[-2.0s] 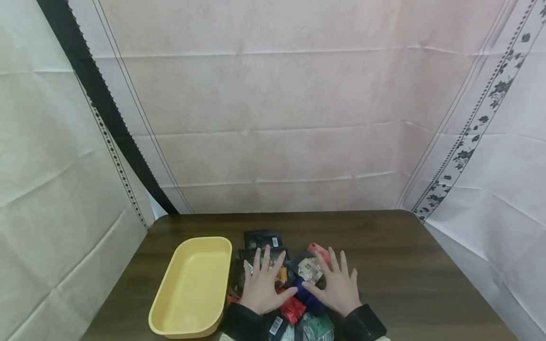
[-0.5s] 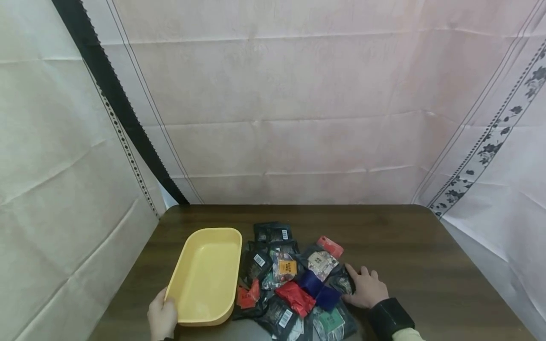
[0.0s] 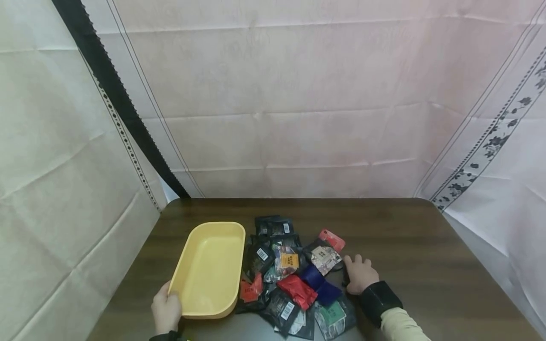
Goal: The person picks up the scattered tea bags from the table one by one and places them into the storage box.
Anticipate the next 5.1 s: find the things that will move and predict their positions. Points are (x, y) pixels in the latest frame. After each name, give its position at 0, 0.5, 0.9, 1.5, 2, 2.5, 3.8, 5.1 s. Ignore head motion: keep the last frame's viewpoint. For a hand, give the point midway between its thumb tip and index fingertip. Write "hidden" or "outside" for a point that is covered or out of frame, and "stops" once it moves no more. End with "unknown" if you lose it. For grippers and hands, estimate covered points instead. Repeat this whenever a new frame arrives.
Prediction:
small black tea bag with barcode: (341, 275) (315, 274) (284, 274) (203, 273) (190, 283) stops
shiny red tea bag: (298, 291) (298, 291) (298, 291) (298, 291) (298, 291) (298, 291) (267, 264) (206, 262)
right hand: (345, 275) (342, 257) (288, 250) (194, 274) (183, 285) (244, 276) (265, 266) (219, 271)

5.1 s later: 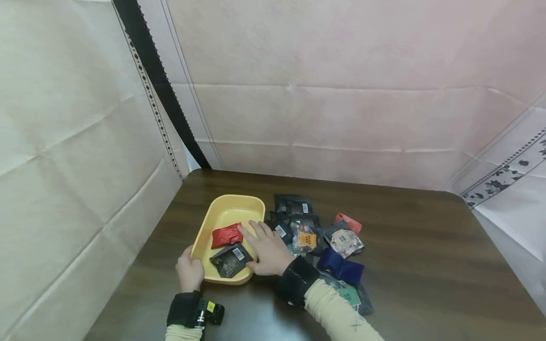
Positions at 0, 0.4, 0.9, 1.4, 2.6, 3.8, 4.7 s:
black tea bag with orange-red label: (273, 262) (273, 262) (264, 267) (266, 244) (234, 263) stops
dark blue tea bag: (341, 266) (341, 266) (341, 266) (341, 266) (341, 266) (327, 266) (276, 245)
right hand: (241, 246) (261, 263) (261, 268) (266, 249) (229, 251) (322, 267) (269, 246)

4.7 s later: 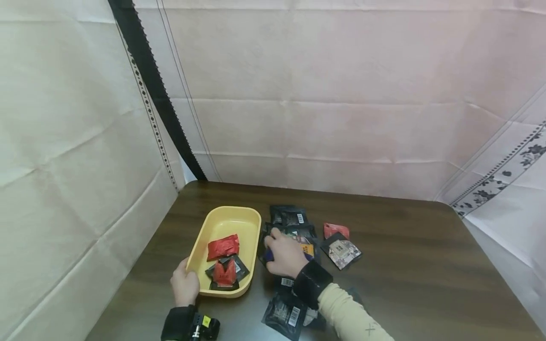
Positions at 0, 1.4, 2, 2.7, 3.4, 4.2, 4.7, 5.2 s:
dark blue tea bag: (273, 255) (213, 272) stops
black tea bag with beige label: (342, 252) (342, 252) (342, 252) (334, 245) (305, 235) (221, 249) (221, 260) (221, 260)
right hand: (265, 256) (251, 244) (318, 245) (330, 247) (299, 232) (215, 251) (229, 253) (295, 243)

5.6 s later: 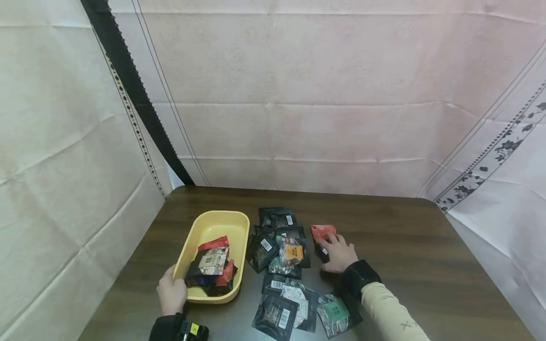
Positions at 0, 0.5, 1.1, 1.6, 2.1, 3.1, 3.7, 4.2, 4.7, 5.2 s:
black tea bag with barcode: (324, 252) (325, 254) (316, 247) (269, 239) (208, 261) (199, 270) stops
black tea bag with coral-red label: (323, 233) (323, 233) (323, 233) (323, 233) (323, 233) (323, 233) (324, 241) (324, 245) (322, 244) (317, 247)
right hand: (317, 253) (323, 257) (314, 243) (268, 238) (206, 261) (244, 244) (305, 238) (313, 248) stops

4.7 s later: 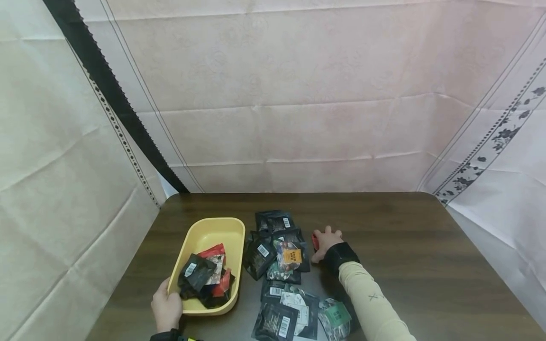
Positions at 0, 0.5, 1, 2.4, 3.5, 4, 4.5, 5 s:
black tea bag with coral-red label: (317, 242) (314, 245) (290, 235) (199, 250) stops
large black tea bag with barcode: (276, 323) (276, 323) (276, 323) (276, 323) (276, 323) (263, 327) (259, 296) (236, 262)
right hand: (312, 247) (313, 247) (288, 239) (196, 247) (263, 324) (262, 335) (257, 297) (232, 261)

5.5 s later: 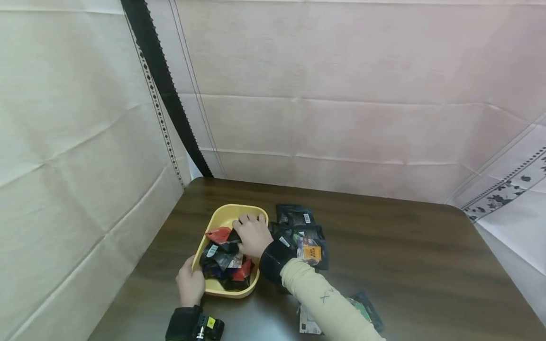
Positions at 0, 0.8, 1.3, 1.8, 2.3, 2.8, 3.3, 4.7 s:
large black tea bag with barcode: (236, 236) (251, 230) stops
tea bag with white label: (311, 320) (311, 320) (311, 320) (311, 320) (309, 307) (310, 276) (268, 247) (245, 229)
right hand: (234, 236) (246, 242) (287, 269) (303, 316) (300, 303) (301, 278) (263, 249) (284, 252)

